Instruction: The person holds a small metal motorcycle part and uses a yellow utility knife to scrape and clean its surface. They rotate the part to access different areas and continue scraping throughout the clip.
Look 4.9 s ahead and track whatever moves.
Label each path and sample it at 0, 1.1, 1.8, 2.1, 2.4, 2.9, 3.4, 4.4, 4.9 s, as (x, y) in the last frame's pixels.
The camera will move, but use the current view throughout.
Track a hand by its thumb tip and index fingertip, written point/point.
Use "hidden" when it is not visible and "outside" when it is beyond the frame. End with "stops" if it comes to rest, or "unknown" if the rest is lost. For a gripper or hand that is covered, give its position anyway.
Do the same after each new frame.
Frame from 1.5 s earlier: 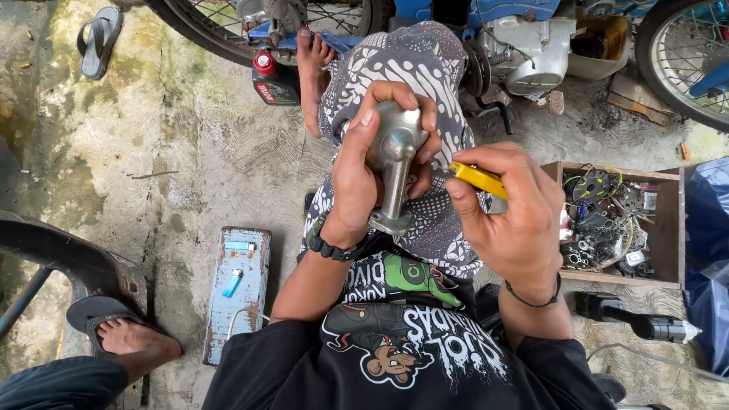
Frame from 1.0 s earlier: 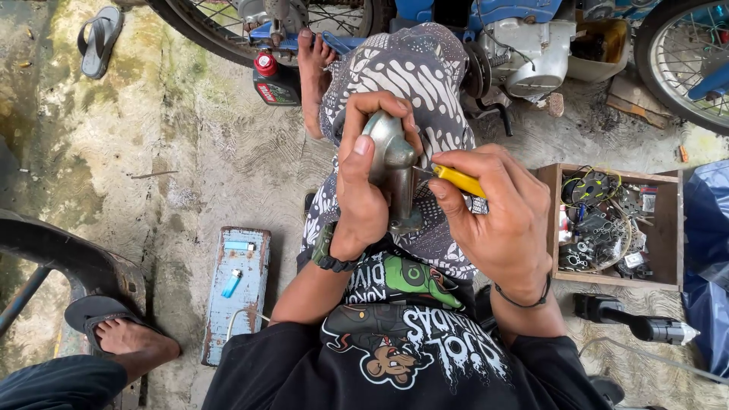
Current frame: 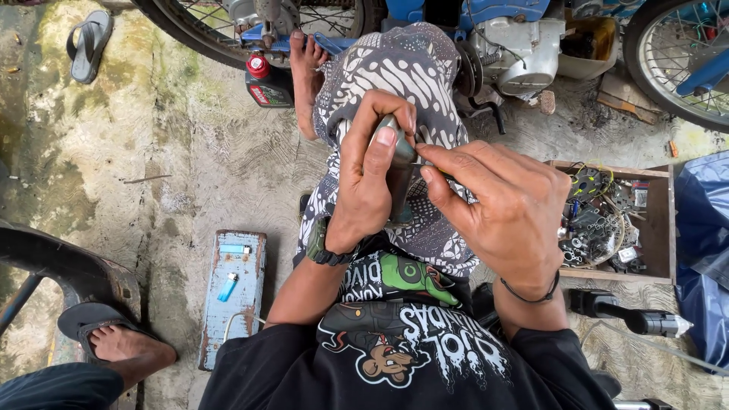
yellow utility knife: (449, 177) (462, 183) (463, 165) (445, 180) (449, 184) (450, 185) (447, 183) (455, 185) (453, 186)
left hand: (386, 127)/(407, 131) (405, 136)/(419, 135) (374, 119)/(409, 121) (377, 115)/(410, 122) (395, 117)/(402, 128) (402, 116)/(405, 125) (399, 115)/(403, 123) (406, 117)/(409, 124) (404, 120)/(410, 126)
right hand: (424, 164)/(416, 149) (435, 157)/(427, 153) (439, 168)/(429, 146) (414, 172)/(416, 147) (413, 165)/(416, 150) (416, 161)/(416, 147) (415, 163)/(413, 148) (423, 158)/(416, 143) (423, 158)/(417, 151)

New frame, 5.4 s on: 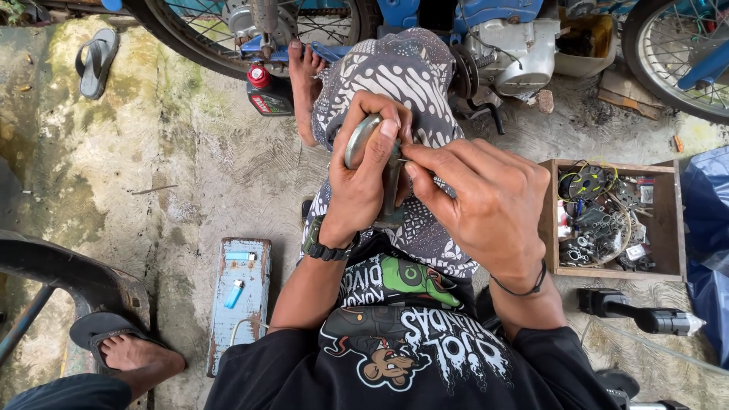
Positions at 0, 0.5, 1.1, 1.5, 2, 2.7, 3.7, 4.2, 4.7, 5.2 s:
metal motorcycle intake pipe: (392, 166) (385, 165) (380, 163) (377, 162) (378, 161) (377, 160) (372, 159) stops
yellow utility knife: (440, 181) (433, 184) hidden hidden hidden (425, 171) (423, 172) (424, 171) (424, 169) (421, 175)
left hand: (390, 120)/(395, 126) (387, 118)/(392, 125) (382, 114)/(391, 120) (381, 114)/(389, 119) (382, 112)/(387, 120) (377, 111)/(385, 116) (375, 109)/(381, 116) stops
right hand: (407, 161)/(405, 150) (401, 163)/(402, 155) (398, 163)/(396, 147) (397, 163)/(394, 149) (397, 157)/(396, 146) (396, 166)/(424, 162) (393, 162)/(414, 160) (394, 163)/(416, 161) (393, 165)/(413, 157) (389, 168)/(410, 163)

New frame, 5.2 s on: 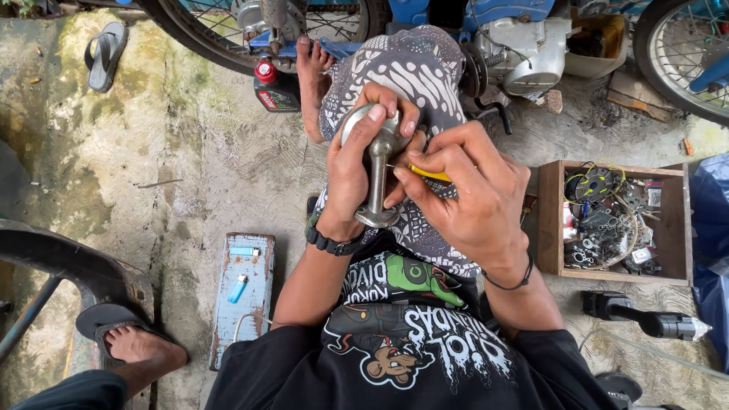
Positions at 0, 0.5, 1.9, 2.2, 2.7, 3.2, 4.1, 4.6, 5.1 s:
metal motorcycle intake pipe: (379, 155) (382, 155) (390, 156) (391, 157) (397, 159) (402, 161) (407, 163) stops
yellow utility knife: (431, 174) (432, 177) (439, 180) (441, 180) (450, 180) (449, 183) (455, 183) (458, 179) (460, 186)
left hand: (382, 104)/(390, 113) (384, 107)/(392, 114) (395, 110)/(399, 118) (396, 110)/(400, 116) (401, 113)/(405, 117) (404, 116)/(408, 121) (409, 117)/(413, 122) stops
right hand: (398, 167)/(419, 162) (398, 169)/(422, 166) (404, 173)/(433, 171) (406, 169)/(435, 170) (413, 158)/(444, 168) (414, 163)/(442, 171) (418, 161)/(447, 172) (422, 158)/(453, 168) (424, 160)/(449, 171)

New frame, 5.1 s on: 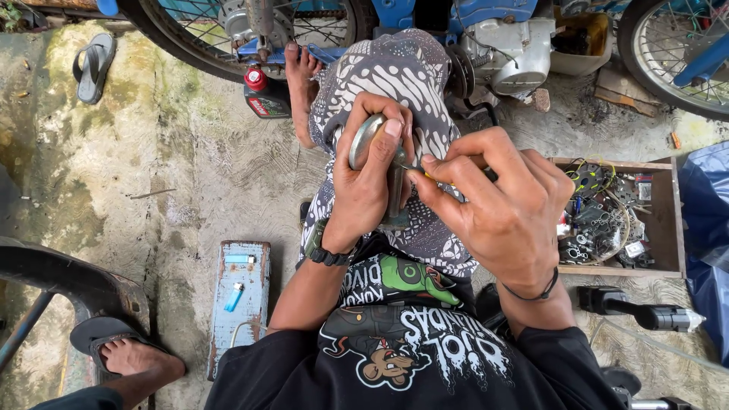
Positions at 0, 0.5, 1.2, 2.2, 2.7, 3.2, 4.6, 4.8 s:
yellow utility knife: (447, 187) (447, 186) (448, 186) (443, 169) (448, 175) (450, 173) hidden hidden
left hand: (394, 120)/(399, 127) (395, 121)/(399, 129) (397, 121)/(401, 128) (374, 107)/(396, 113) (380, 110)/(411, 113) (385, 114)/(411, 117) (376, 110)/(410, 114) (372, 110)/(406, 112)
right hand: (411, 162)/(436, 172) (407, 165)/(437, 175) (408, 165)/(438, 174) (407, 167)/(419, 154) (405, 153)/(413, 145) (411, 149)/(416, 145) (411, 156)/(409, 151) (401, 162)/(406, 157)

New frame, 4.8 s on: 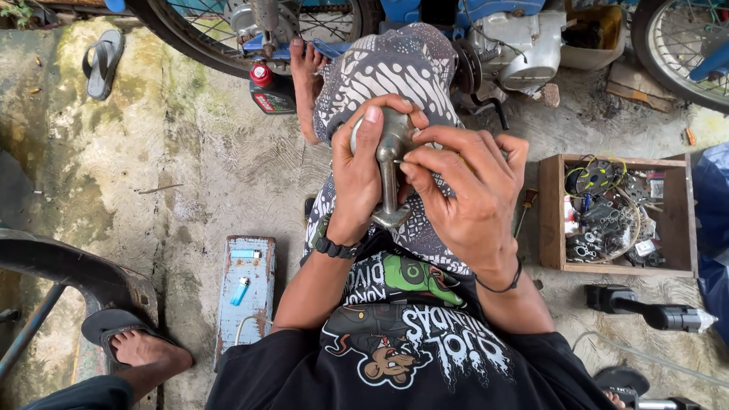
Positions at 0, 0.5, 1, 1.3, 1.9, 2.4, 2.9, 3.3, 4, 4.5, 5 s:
metal motorcycle intake pipe: (386, 157) (387, 155) (391, 156) (393, 157) (395, 157) (396, 156) stops
right hand: (402, 162)/(408, 156) (404, 162)/(407, 156) (404, 162)/(411, 155) (408, 162)/(415, 153) (410, 159)/(418, 152) (411, 165)/(417, 157) (414, 163)/(419, 156) (413, 164)/(420, 157) (418, 158)/(426, 155) stops

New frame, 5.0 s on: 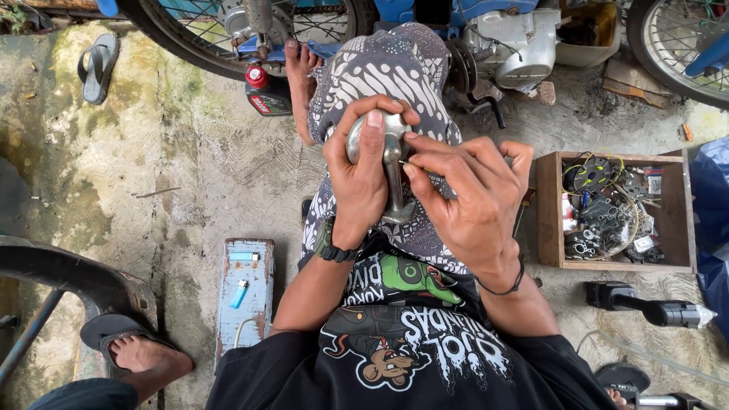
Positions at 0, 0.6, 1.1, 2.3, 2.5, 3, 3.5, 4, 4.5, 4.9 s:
metal motorcycle intake pipe: (392, 157) (391, 158) (390, 158) (391, 165) (392, 165) (390, 167) (368, 167) (383, 160) (398, 153) (401, 138)
yellow utility knife: hidden (440, 172) (439, 178) (441, 166) (441, 163) (439, 168) (477, 172) (453, 179) (456, 120) (447, 80)
left hand: (374, 116)/(400, 113) (376, 118)/(401, 113) (373, 121)/(403, 117) (379, 130)/(412, 129) (382, 131)/(411, 130) (380, 131)/(412, 129) (323, 167)/(349, 135) (359, 224)/(350, 160) (410, 194)/(376, 153) (422, 188)/(384, 138)
right hand: (407, 161)/(414, 160) (408, 155)/(413, 151) (406, 163)/(412, 158) (408, 163)/(416, 162) (407, 158)/(416, 160) (405, 166)/(415, 164) (450, 162)/(451, 154) (432, 160)/(422, 144) (424, 103)/(423, 87) (412, 73)/(412, 62)

